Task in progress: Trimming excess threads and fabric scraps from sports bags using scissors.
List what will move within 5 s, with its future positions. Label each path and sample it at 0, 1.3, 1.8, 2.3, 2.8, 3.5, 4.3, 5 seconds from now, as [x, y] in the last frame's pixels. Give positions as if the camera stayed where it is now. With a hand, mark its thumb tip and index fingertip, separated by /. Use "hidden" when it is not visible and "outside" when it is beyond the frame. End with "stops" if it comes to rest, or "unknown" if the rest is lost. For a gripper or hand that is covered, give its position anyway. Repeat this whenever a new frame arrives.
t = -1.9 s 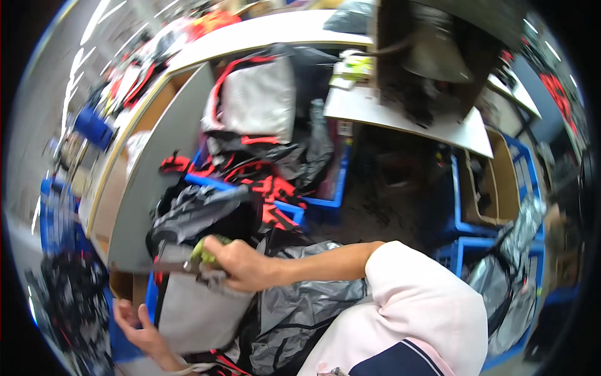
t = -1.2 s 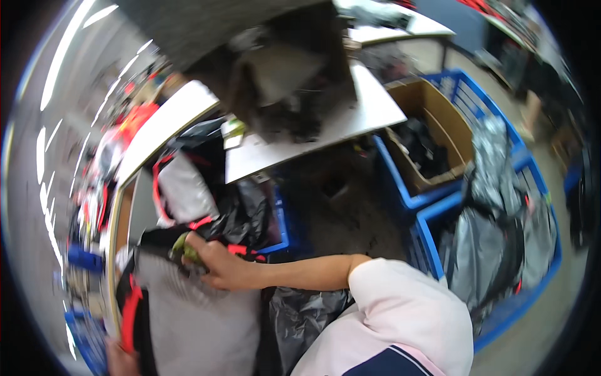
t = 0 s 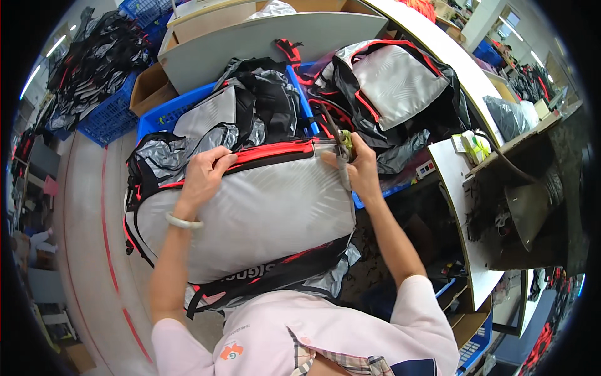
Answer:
scissors with green and gray wrapped handles: [340, 143] [290, 155] [354, 105] [293, 142] [296, 162] [203, 173] [241, 159] [243, 175]
gray and black sports bag with red trim: [254, 216] [256, 223] [261, 205] [266, 206] [250, 234] [247, 233] [245, 228] [251, 234]
left hand: [235, 158]/[231, 161] [234, 181]/[237, 170] [243, 153]/[246, 156] [202, 171]/[199, 168] [195, 211]/[186, 202] [199, 199]/[203, 192] [179, 196]/[185, 202] [171, 212]/[167, 190]
right hand: [326, 155]/[343, 145] [308, 174]/[311, 139] [336, 118]/[346, 103] [294, 163]/[317, 147] [288, 180]/[313, 157] [203, 203]/[210, 175] [254, 187]/[253, 142] [253, 200]/[255, 159]

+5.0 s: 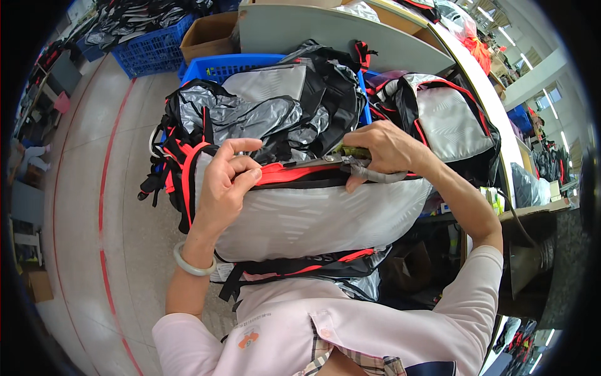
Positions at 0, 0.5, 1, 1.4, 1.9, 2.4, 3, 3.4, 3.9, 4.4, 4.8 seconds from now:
scissors with green and gray wrapped handles: [344, 162] [341, 165] [325, 160] [303, 36] [429, 195] [401, 203] [451, 216] [431, 185] [417, 193] [415, 205] [414, 204]
gray and black sports bag with red trim: [305, 218] [306, 220] [302, 218] [308, 212] [293, 186] [308, 197] [358, 196] [352, 184] stops
left hand: [257, 172]/[259, 147] [258, 174]/[259, 145] [255, 171]/[253, 143] [274, 169]/[272, 148] [249, 137]/[244, 133] [316, 254]/[310, 247] [333, 186]/[320, 189] [330, 193]/[326, 192] [330, 198]/[326, 193] [330, 204]/[322, 208] [336, 209]/[324, 211]
right hand: [349, 190]/[357, 152] [350, 195]/[352, 157] [333, 191]/[344, 158] [290, 49]/[310, 51] [413, 192]/[422, 192] [384, 223]/[393, 209] [420, 211]/[437, 211] [420, 204]/[439, 178] [427, 206]/[430, 181] [418, 229]/[425, 201] [422, 227]/[429, 199]

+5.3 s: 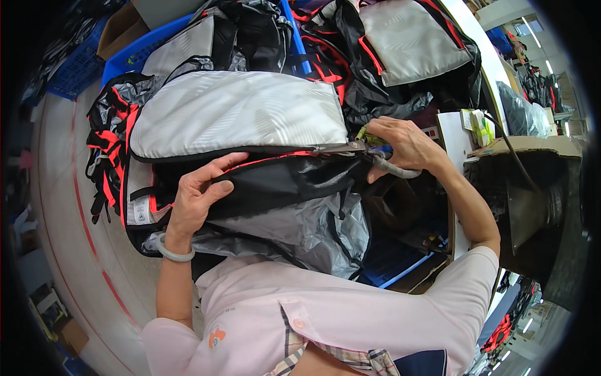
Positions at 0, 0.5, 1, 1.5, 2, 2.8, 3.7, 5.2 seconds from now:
scissors with green and gray wrapped handles: [359, 147] [373, 135] [293, 144] [322, 115] [159, 188] [253, 153] [228, 173] [362, 142]
gray and black sports bag with red trim: [246, 141] [246, 145] [234, 147] [231, 151] [242, 146] [240, 148] [231, 147] [246, 137]
left hand: [233, 186]/[231, 188] [234, 183]/[235, 181] [239, 179]/[230, 177] [170, 207]/[160, 203] [176, 213]/[169, 201] [168, 191]/[156, 195] [172, 201]/[148, 177] [201, 231]/[189, 179]
right hand: [369, 179]/[377, 140] [371, 174]/[381, 138] [315, 176]/[315, 131] [315, 153]/[316, 116] [178, 213]/[171, 178] [256, 196]/[265, 142] [244, 206]/[256, 162] [343, 157]/[352, 150]

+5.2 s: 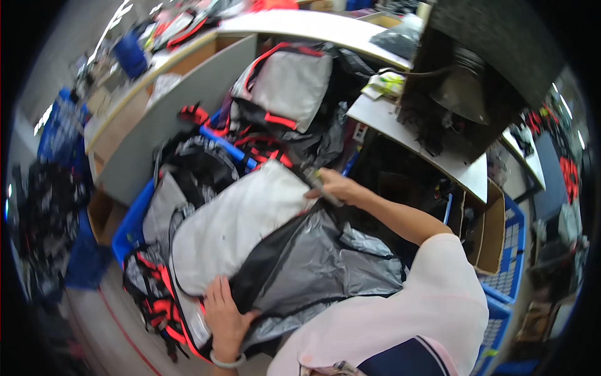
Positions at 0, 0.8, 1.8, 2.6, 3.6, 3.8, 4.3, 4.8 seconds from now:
scissors with green and gray wrapped handles: [314, 181] outside [173, 177] [168, 218] [290, 91] [341, 111] [319, 158] [284, 147]
gray and black sports bag with red trim: [249, 240] [314, 34] [294, 80] stops
gray and black sports bag with red trim: [163, 209] [163, 209] [164, 227] [183, 261] [203, 169] [217, 197] [267, 249] [254, 249]
left hand: [255, 314]/[223, 281] [228, 35]/[218, 18] [231, 278]/[225, 276] [109, 159]/[110, 150] [77, 134]/[87, 101] [109, 176]/[121, 123] [216, 230]/[220, 222] [214, 221]/[211, 235]
right hand: [309, 200]/[314, 191] outside [176, 189]/[179, 180] [207, 281]/[176, 226] [279, 117]/[298, 80] [315, 139]/[324, 120] [303, 175]/[307, 158] [287, 169]/[283, 141]

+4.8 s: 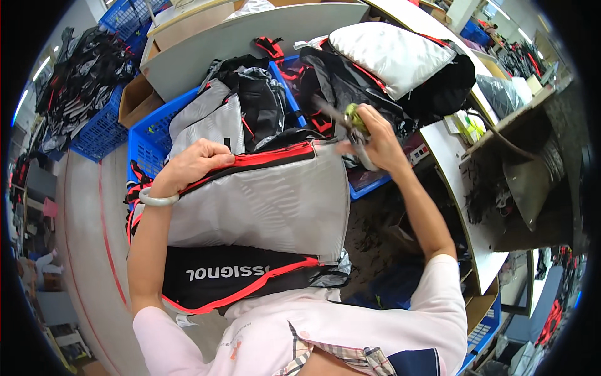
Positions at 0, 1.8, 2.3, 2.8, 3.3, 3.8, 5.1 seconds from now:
scissors with green and gray wrapped handles: [348, 125] [296, 119] [153, 182] [148, 187] [190, 160] [196, 174] [182, 179]
gray and black sports bag with red trim: [258, 211] [140, 240] [115, 286] [113, 288] [92, 283] [84, 270] [93, 262]
left hand: [234, 160]/[223, 172] [163, 203]/[162, 198] [138, 215]/[136, 199] [149, 212]/[157, 211] [153, 218]/[158, 206] [151, 224]/[154, 213] [148, 223]/[155, 207]
right hand: [338, 150]/[351, 119] [292, 144]/[311, 115] [157, 205]/[151, 179] [156, 211]/[151, 192] [205, 190]/[204, 139] [219, 195]/[210, 152] [203, 202]/[192, 153]

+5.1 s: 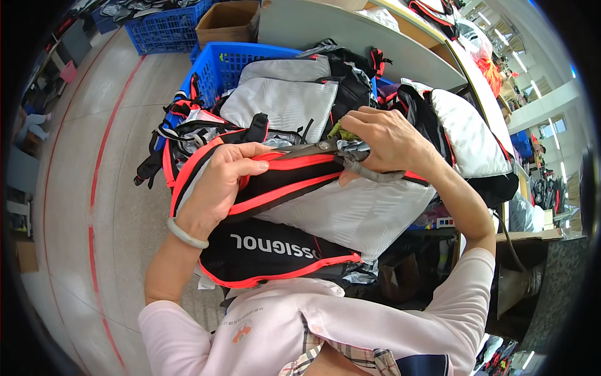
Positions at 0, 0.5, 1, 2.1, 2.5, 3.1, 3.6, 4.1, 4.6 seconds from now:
scissors with green and gray wrapped handles: [331, 147] [328, 150] [418, 227] [413, 198] [501, 263] [454, 186] [455, 193] [450, 188] [427, 167]
gray and black sports bag with red trim: [315, 214] [316, 213] [311, 164] [344, 180] [425, 228] [384, 172] [384, 171] [374, 167] [347, 165]
left hand: [264, 164]/[277, 152] [269, 171]/[275, 136] [260, 95]/[257, 81] [326, 228]/[312, 236] [378, 190]/[379, 172] [359, 151]/[357, 146] [364, 153]/[359, 149] [369, 154]/[364, 149] [358, 164]/[332, 151]
right hand: [345, 182]/[355, 133] [345, 173]/[349, 137] [401, 216]/[411, 213] [390, 210]/[404, 188] [472, 248]/[489, 244] [451, 210]/[477, 181] [455, 218]/[476, 201] [457, 213]/[473, 194] [425, 208]/[450, 165]

